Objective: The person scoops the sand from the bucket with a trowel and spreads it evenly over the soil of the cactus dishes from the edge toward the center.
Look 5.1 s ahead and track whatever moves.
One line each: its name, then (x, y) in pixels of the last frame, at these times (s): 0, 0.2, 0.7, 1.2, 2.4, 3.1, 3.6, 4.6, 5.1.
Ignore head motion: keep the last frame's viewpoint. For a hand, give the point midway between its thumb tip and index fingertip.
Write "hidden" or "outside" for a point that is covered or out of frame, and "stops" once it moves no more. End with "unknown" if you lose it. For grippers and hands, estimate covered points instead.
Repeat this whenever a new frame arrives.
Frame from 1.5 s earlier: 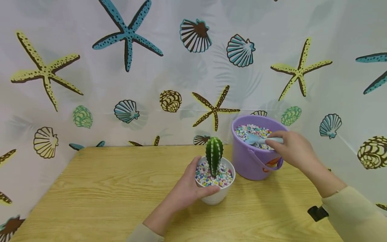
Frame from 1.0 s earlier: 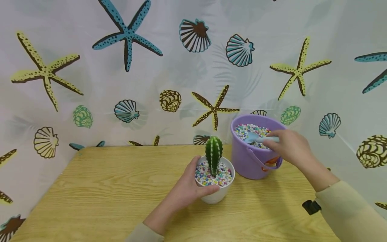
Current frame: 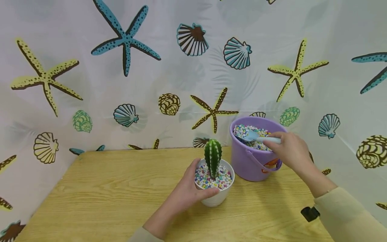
light blue plastic trowel: (259, 138) (259, 138) (263, 136) (267, 137) (269, 142) (266, 146) (263, 152) (255, 164) (252, 169)
right hand: (248, 138) (249, 138) (253, 137) (257, 139) (260, 143) (258, 147) (256, 153) (250, 164) (247, 167)

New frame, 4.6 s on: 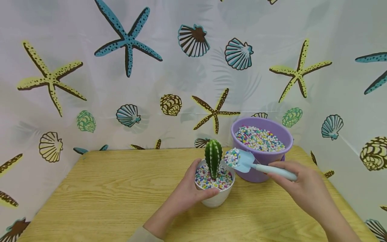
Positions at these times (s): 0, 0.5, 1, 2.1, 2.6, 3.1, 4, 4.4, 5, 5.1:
light blue plastic trowel: (256, 166) (253, 171) (251, 174) (251, 172) (251, 171) (252, 171) stops
right hand: (251, 165) (248, 168) stops

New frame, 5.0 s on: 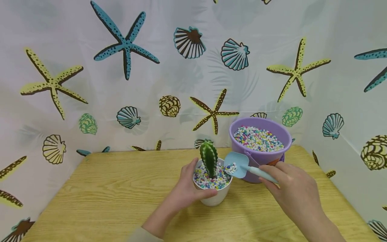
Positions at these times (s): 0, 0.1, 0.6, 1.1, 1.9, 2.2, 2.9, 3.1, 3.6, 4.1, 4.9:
light blue plastic trowel: (249, 169) (249, 169) (249, 168) (248, 167) (245, 167) (244, 166) (247, 162) (251, 159) (266, 149) (273, 143) (284, 138)
right hand: (243, 169) (243, 169) (243, 170) (243, 169) (241, 169) (240, 167) (242, 163) (244, 161) (258, 153) (265, 145) (273, 139)

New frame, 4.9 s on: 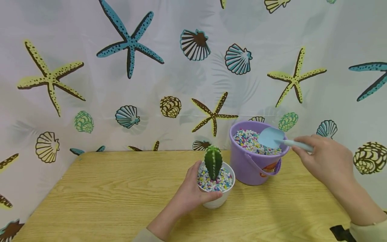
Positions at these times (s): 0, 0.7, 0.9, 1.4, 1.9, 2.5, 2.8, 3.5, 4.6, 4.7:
light blue plastic trowel: (284, 141) (282, 144) (282, 143) (283, 142) (283, 142) (279, 142) (278, 143) (273, 142) (269, 140) (268, 140)
right hand: (273, 142) (270, 143) (270, 142) (271, 140) (271, 140) (265, 139) (264, 140) (260, 141) (257, 139) (256, 139)

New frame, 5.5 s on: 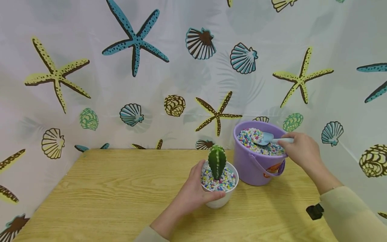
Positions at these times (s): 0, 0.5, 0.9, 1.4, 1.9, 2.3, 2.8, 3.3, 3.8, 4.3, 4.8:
light blue plastic trowel: (273, 140) (273, 140) (274, 140) (275, 140) (276, 141) (275, 140) (274, 142) (274, 143) (273, 144) (273, 147) (271, 151)
right hand: (260, 139) (261, 138) (263, 139) (264, 139) (266, 139) (266, 139) (266, 141) (266, 142) (266, 143) (266, 145) (265, 150)

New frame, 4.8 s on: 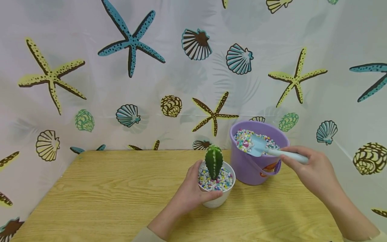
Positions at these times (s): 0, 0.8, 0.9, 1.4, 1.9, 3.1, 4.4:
light blue plastic trowel: (267, 151) (265, 161) (265, 162) (261, 169) (257, 174) (254, 177) (254, 177)
right hand: (262, 149) (259, 160) (259, 161) (255, 165) (251, 170) (247, 173) (247, 174)

